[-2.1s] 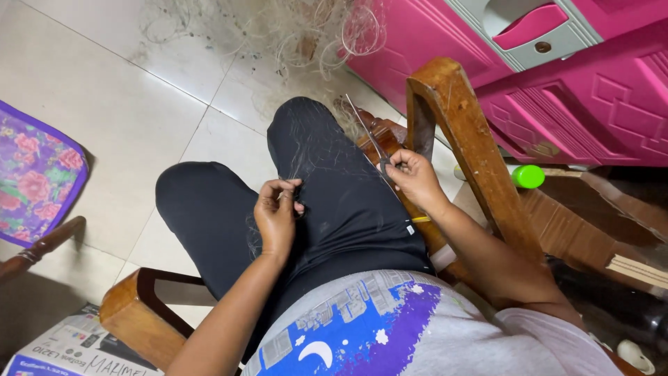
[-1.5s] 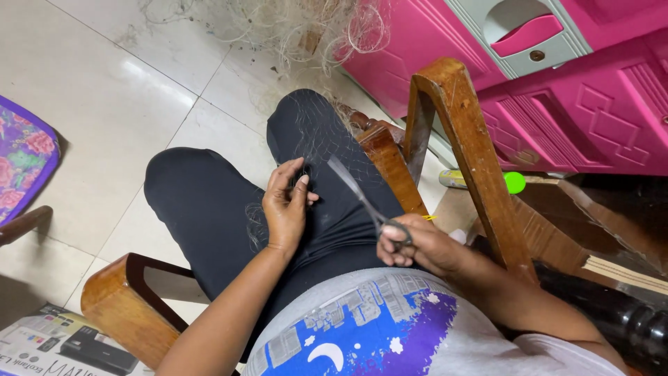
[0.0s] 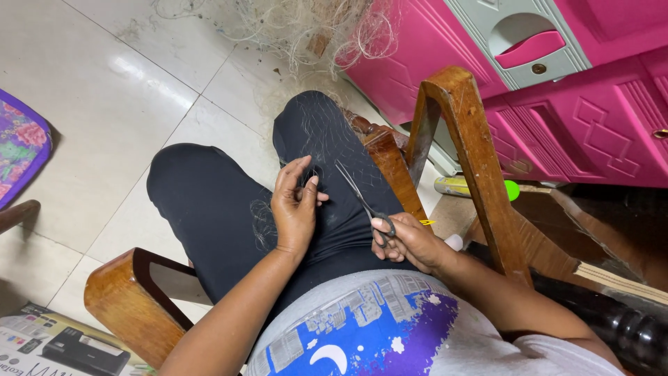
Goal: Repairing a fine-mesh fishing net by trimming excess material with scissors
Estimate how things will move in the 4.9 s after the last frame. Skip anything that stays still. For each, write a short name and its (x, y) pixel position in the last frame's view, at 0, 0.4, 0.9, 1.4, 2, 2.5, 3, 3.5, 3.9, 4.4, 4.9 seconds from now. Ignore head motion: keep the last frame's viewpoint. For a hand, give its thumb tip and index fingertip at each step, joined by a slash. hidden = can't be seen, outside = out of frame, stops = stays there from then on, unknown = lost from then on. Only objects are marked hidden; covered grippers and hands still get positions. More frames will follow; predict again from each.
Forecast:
black-handled metal scissors: (367, 206) (364, 203) (360, 202) (360, 201) (353, 193) (352, 195) (352, 194) (364, 198) (354, 193) (348, 190) (346, 187)
left hand: (312, 177)/(307, 157) (312, 178)/(307, 157) (312, 178)/(308, 157) (307, 179)/(303, 158) (310, 187)/(305, 166) (313, 188)/(309, 167) (311, 188)/(305, 166) (304, 194)/(298, 172) (304, 204)/(299, 182) stops
right hand: (371, 218)/(379, 241) (366, 215)/(374, 236) (361, 215)/(373, 233) (364, 214)/(373, 235) (354, 207)/(362, 228) (351, 208)/(358, 228) (352, 208)/(360, 226) (372, 212)/(372, 241) (359, 204)/(360, 232) (348, 198)/(351, 223) (345, 196)/(351, 218)

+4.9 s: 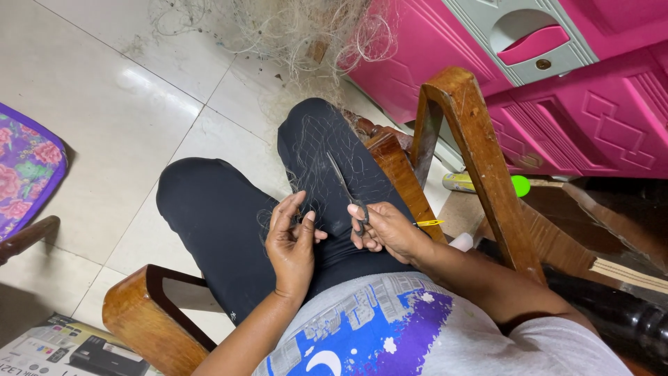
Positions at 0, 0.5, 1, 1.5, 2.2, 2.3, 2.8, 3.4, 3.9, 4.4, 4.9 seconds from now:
black-handled metal scissors: (350, 196) (355, 198) (352, 188) (349, 182) (348, 179) (348, 179) (349, 176) (350, 176) (350, 178) (360, 189) (371, 208)
left hand: (307, 213)/(300, 193) (303, 213)/(294, 192) (302, 212)/(293, 191) (301, 211)/(294, 191) (301, 210)/(293, 191) (302, 210)/(293, 191) (300, 210)/(291, 190) (301, 209)/(291, 189) (295, 208)/(285, 190) (265, 188)/(265, 195) (291, 170)/(288, 175)
right hand: (349, 205)/(356, 227) (356, 207)/(363, 229) (356, 198)/(358, 223) (350, 190)/(354, 214) (351, 188)/(355, 211) (351, 188)/(354, 212) (352, 188)/(356, 211) (353, 186)/(357, 208) (351, 187)/(357, 208) (363, 202)/(370, 219) (382, 223)/(397, 240)

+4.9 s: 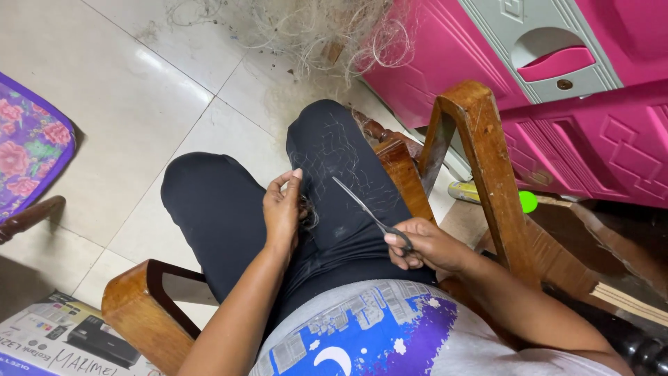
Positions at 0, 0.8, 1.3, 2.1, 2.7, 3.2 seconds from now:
black-handled metal scissors: (375, 218) (356, 195) (341, 177) (336, 174) (341, 166) (344, 164)
translucent fine-mesh fishing net: (322, 163) (306, 164) (302, 162) (299, 160) (294, 160) (290, 160)
right hand: (385, 235)/(398, 252) (364, 212)/(375, 231) (351, 184)/(368, 204) (345, 186)/(364, 199) (351, 178)/(372, 186) (356, 176)/(375, 182)

